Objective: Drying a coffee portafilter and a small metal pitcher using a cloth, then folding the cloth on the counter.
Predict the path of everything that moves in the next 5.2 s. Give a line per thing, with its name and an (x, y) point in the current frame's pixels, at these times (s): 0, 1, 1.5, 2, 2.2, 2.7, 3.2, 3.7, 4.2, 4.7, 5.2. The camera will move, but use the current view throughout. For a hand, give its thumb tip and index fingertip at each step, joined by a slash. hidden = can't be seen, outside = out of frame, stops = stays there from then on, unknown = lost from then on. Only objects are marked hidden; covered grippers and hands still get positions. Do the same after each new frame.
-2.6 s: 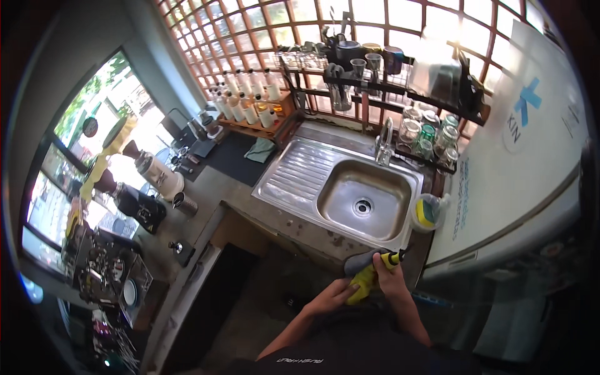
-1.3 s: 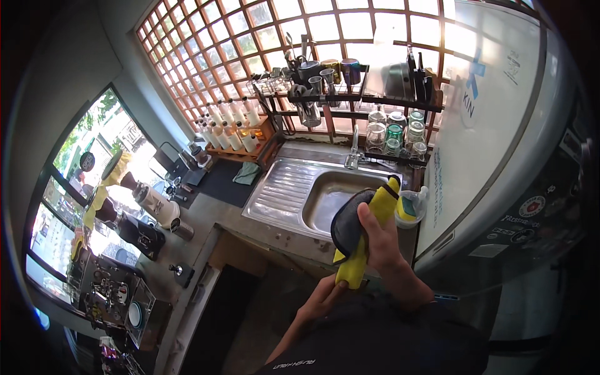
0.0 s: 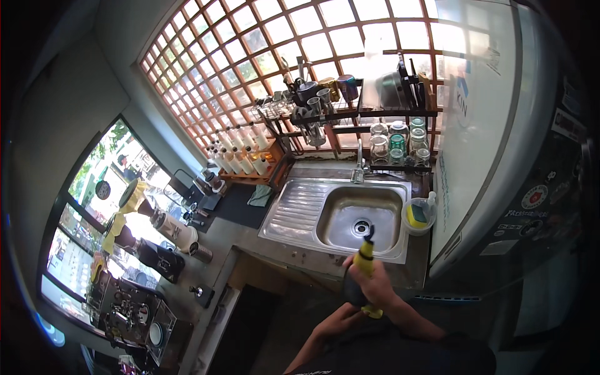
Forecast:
yellow and grey cloth: (361, 276) (365, 285) (320, 291) (236, 312) (222, 320) (201, 327) (199, 294) (199, 287) (200, 240) (190, 249) (210, 232)
metal fork: hidden hidden hidden hidden hidden hidden (195, 336) (192, 295) (193, 259) (170, 248) (186, 248)
left hand: (365, 316)/(368, 316) (363, 310)/(366, 302) (325, 314)/(329, 311) (253, 327)/(258, 321) (235, 332)/(240, 327) (227, 340)/(232, 340) (199, 340)/(204, 340) (199, 300)/(199, 297) (191, 263)/(194, 267) (174, 247)/(176, 249) (184, 248)/(183, 244)
right hand: (350, 267)/(347, 268) (364, 249)/(366, 264) (315, 252)/(315, 265) (220, 290)/(233, 298) (206, 303)/(215, 308) (185, 311)/(195, 317) (204, 271)/(184, 282) (193, 291)/(193, 297) (197, 226)/(197, 235) (184, 250)/(187, 255) (205, 235)/(210, 238)

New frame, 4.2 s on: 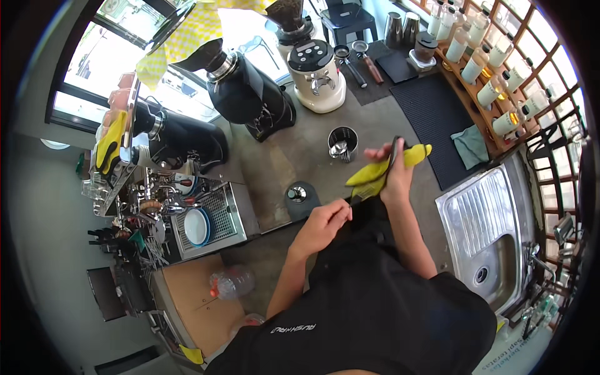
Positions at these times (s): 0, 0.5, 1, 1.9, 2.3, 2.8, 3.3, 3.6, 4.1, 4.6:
yellow and grey cloth: (384, 169) (353, 167) (395, 144) (361, 146) (362, 149) (358, 150) (364, 154) stops
metal fork: (352, 199) (312, 138) (339, 145) (338, 154) (340, 149) (336, 150) (340, 152) (341, 152) (338, 144) (344, 149)
left hand: (346, 209)/(345, 216) (326, 146)/(326, 150) (334, 138)/(338, 132) (340, 160)/(340, 143) (341, 153)/(339, 140) (340, 153)/(338, 140) (336, 159)/(337, 147) (340, 158)/(339, 144) (340, 151)/(339, 135) (347, 154)/(345, 144)
right hand: (400, 142)/(383, 147) (341, 162)/(339, 168) (382, 139)/(384, 146) (352, 162)/(352, 149) (354, 164)/(354, 152) (356, 163)/(350, 149) (354, 168)/(354, 151) (356, 169)/(355, 151) (358, 166)/(353, 151) (359, 167)/(359, 155)

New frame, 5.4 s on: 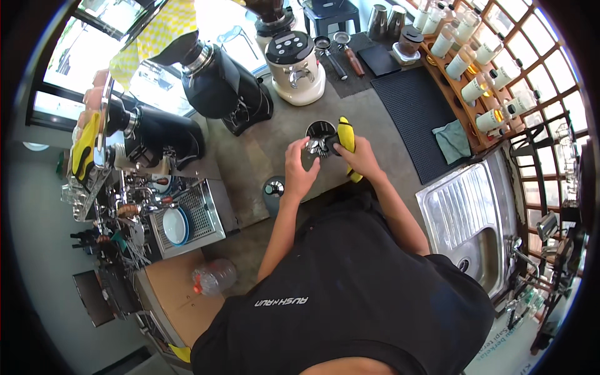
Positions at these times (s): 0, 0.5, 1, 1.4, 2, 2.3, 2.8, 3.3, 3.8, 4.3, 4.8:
yellow and grey cloth: (344, 141) (327, 177) (312, 253) (302, 284) (317, 280) (372, 250) (434, 222) (441, 203) (450, 139) (393, 155) (396, 153)
left hand: (319, 160)/(309, 139) (320, 192)/(314, 171) (307, 240)/(305, 228) (299, 260)/(301, 247) (297, 255)/(303, 254) (328, 210)/(334, 204) (389, 200)/(385, 205) (406, 174)/(403, 176) (396, 109)/(399, 113) (360, 177)/(354, 177) (333, 209)/(331, 202)
right hand: (338, 146)/(344, 147) (323, 180)/(321, 170) (316, 242)/(320, 238) (331, 269)/(338, 258) (341, 264)/(341, 257) (407, 245)/(411, 237) (466, 194)/(476, 185) (439, 203)/(441, 186) (477, 163)/(480, 149) (404, 203)/(406, 197) (336, 214)/(333, 208)

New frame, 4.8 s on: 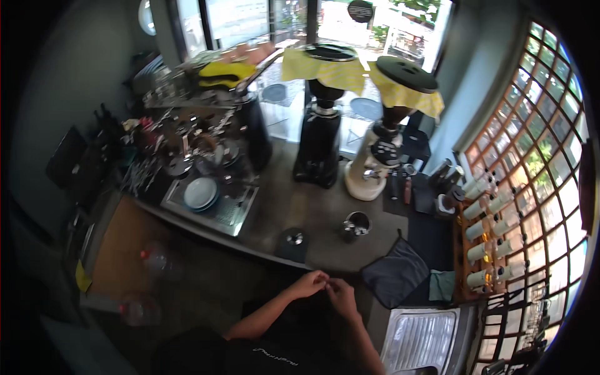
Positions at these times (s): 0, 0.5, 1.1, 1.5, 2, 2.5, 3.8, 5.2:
left hand: (325, 282)/(327, 277) (193, 260)/(190, 244) (156, 264)/(152, 252) (152, 222)/(151, 212) (158, 203)/(158, 194) (158, 192)/(158, 186) (157, 175)/(158, 172) (152, 184)/(155, 182)
right hand: (328, 285)/(329, 280) (188, 262)/(185, 250) (149, 264)/(143, 253) (145, 219)/(142, 209) (156, 199)/(152, 192) (153, 189)/(155, 181) (152, 180)/(156, 175) (157, 192)/(160, 190)

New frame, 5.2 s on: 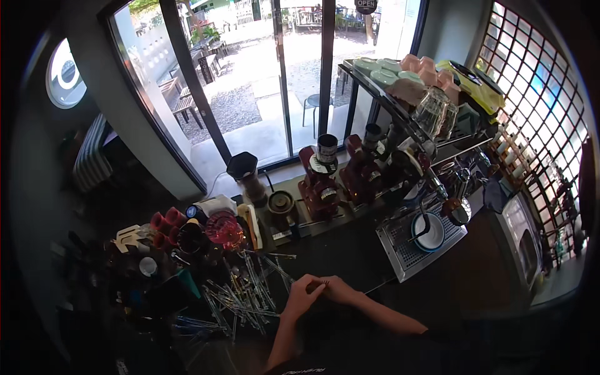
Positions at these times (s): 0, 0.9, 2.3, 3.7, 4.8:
yellow and grey cloth: (494, 195) (494, 195) (494, 195) (488, 195) (489, 182)
small metal fork: (319, 284) (417, 300) (520, 231) (501, 181) (502, 172)
left hand: (322, 286)/(320, 281) (394, 298)/(396, 289) (500, 231)/(502, 229) (482, 187)/(478, 178) (482, 185)/(485, 171)
right hand: (316, 289)/(313, 285) (408, 299)/(409, 299) (507, 247)/(508, 246) (493, 191)/(494, 190) (494, 182)/(494, 181)

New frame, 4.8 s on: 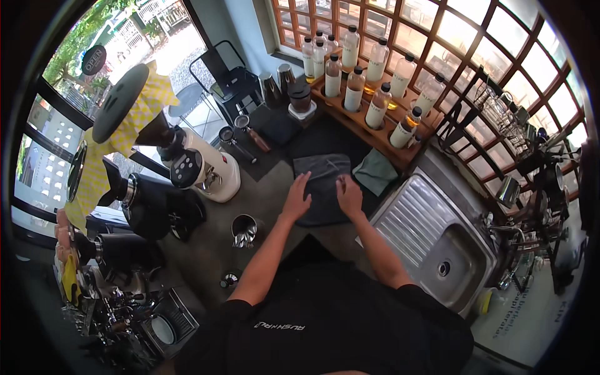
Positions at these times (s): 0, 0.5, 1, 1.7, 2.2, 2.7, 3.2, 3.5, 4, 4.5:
small metal fork: (335, 172) (330, 213) (326, 227) (318, 225) (320, 227) (321, 227) (320, 226) hidden hidden hidden
left hand: (311, 197)/(310, 172) (317, 229)/(301, 201) (319, 238)/(318, 219) (309, 237)/(312, 226) (306, 231)/(306, 225) (307, 228)/(307, 221) stops
right hand: (340, 182)/(342, 177) (333, 225)/(341, 219) (330, 230)/(333, 228) (333, 230)/(328, 224) (334, 235)/(334, 223) (337, 235)/(336, 226) (339, 231)/(337, 226) (340, 231)/(337, 227) (340, 227)/(338, 224) (333, 223)/(338, 224)

